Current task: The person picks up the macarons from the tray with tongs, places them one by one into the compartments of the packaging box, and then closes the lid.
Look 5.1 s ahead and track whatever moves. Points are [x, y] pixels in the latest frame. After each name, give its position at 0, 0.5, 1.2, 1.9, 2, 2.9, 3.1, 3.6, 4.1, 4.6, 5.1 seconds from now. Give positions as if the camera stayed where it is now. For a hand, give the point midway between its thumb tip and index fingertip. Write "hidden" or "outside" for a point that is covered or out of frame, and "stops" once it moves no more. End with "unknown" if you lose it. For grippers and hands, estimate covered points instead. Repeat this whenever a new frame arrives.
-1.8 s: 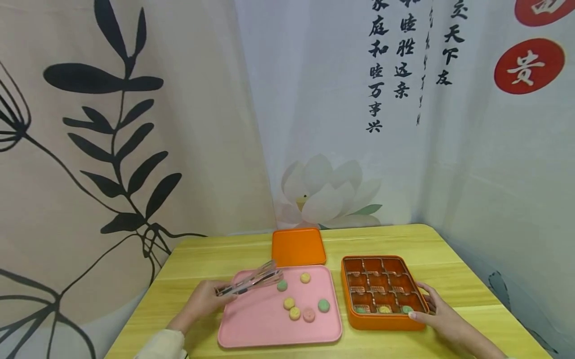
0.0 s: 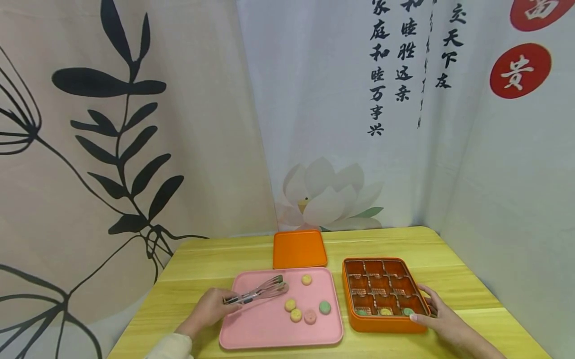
metal tongs: [256, 292] [255, 293] [254, 291] [268, 282] [272, 279] [328, 272] [335, 275] [333, 274] [320, 274] [299, 274] [281, 277]
green macaron: [281, 286] [279, 284] [277, 282] [293, 274] [297, 272] [355, 269] [360, 272] [358, 293] stops
left hand: [237, 304] [238, 304] [237, 302] [249, 292] [252, 291] [306, 283] [313, 284] [311, 284] [296, 285] [277, 284] [262, 287]

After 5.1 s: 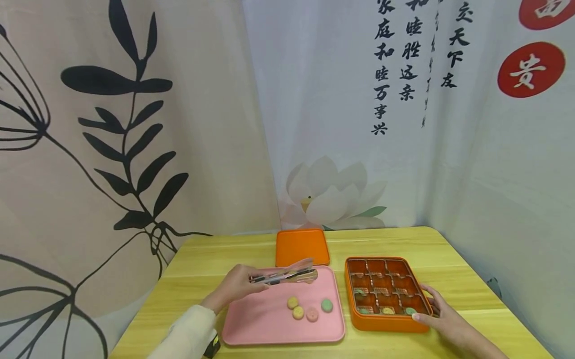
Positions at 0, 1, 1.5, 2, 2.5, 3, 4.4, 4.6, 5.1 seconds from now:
metal tongs: [283, 275] [256, 297] [256, 302] [257, 305] [259, 306] [260, 305] [258, 302] [260, 299] [273, 290]
yellow macaron: [293, 302] [293, 302] [293, 302] [293, 302] [293, 302] [291, 299] [287, 295] [288, 292] [302, 284]
left hand: [264, 284] [238, 305] [238, 312] [239, 314] [241, 315] [242, 315] [238, 313] [240, 310] [254, 300]

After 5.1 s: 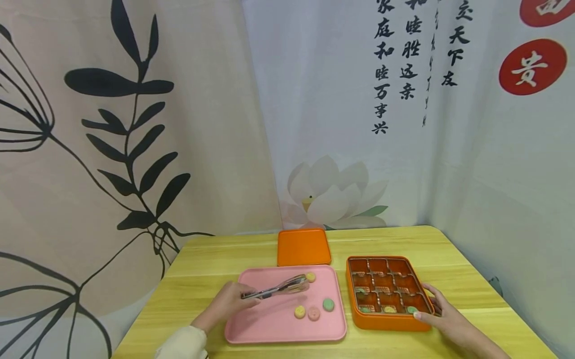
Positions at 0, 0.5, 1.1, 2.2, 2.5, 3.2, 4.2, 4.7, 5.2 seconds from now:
metal tongs: [275, 289] [300, 274] [345, 270] [345, 270] [337, 270] [298, 274] [261, 298] [262, 310] [263, 312]
yellow macaron: [304, 283] [327, 270] [373, 267] [381, 288] stops
left hand: [255, 299] [280, 285] [325, 277] [325, 278] [316, 280] [279, 278] [243, 306] [242, 316] [242, 320]

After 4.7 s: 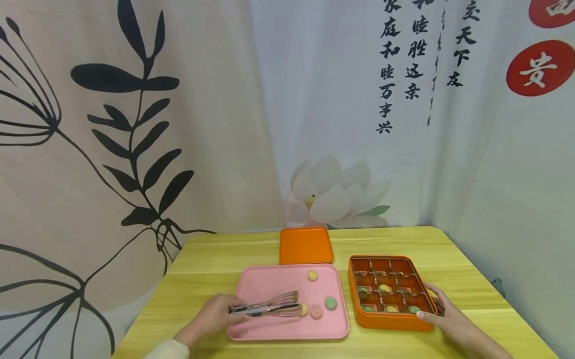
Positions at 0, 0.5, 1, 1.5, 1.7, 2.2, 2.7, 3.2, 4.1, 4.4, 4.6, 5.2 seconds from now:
metal tongs: [265, 308] [267, 310] [268, 311] [268, 311] [269, 313] [271, 311] [271, 312] [269, 311] [276, 297] [293, 282] [308, 273] [359, 267]
yellow macaron: [303, 310] [303, 310] [303, 310] [305, 310] [306, 312] [305, 310] [303, 310] [300, 308] [306, 294] [321, 280] [337, 271] [389, 266]
left hand: [245, 314] [245, 318] [247, 317] [248, 319] [248, 320] [251, 320] [250, 320] [250, 318] [256, 305] [272, 289] [287, 281] [336, 272]

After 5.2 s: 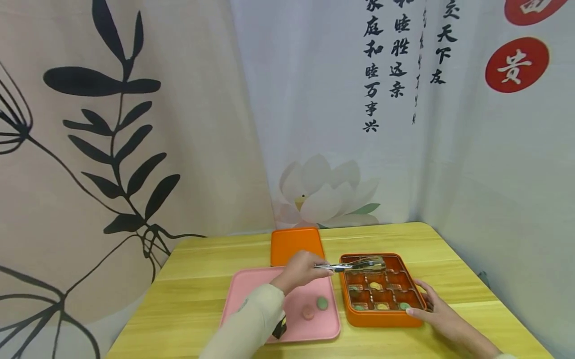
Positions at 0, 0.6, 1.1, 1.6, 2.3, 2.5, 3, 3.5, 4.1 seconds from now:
metal tongs: [349, 266] [369, 267] [357, 256] [325, 248] [288, 257] [280, 265] [266, 284] [268, 304] [273, 313]
yellow macaron: [379, 264] [397, 286] stops
left hand: [326, 273] [347, 272] [335, 262] [304, 260] [267, 267] [260, 272] [245, 292] [246, 311] [252, 319]

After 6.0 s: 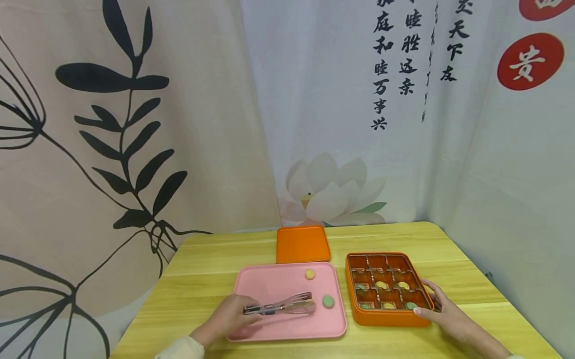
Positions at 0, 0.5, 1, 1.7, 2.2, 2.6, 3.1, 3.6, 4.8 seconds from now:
metal tongs: [279, 307] [277, 308] [276, 307] [277, 298] [291, 283] [309, 267] [332, 255] [332, 254] [304, 263]
pink macaron: [310, 306] [309, 307] [307, 304] [307, 295] [319, 280] [336, 264] [357, 251] [357, 269] [357, 269]
left hand: [258, 314] [257, 316] [256, 315] [257, 307] [270, 292] [287, 277] [307, 267] [312, 265] [282, 271]

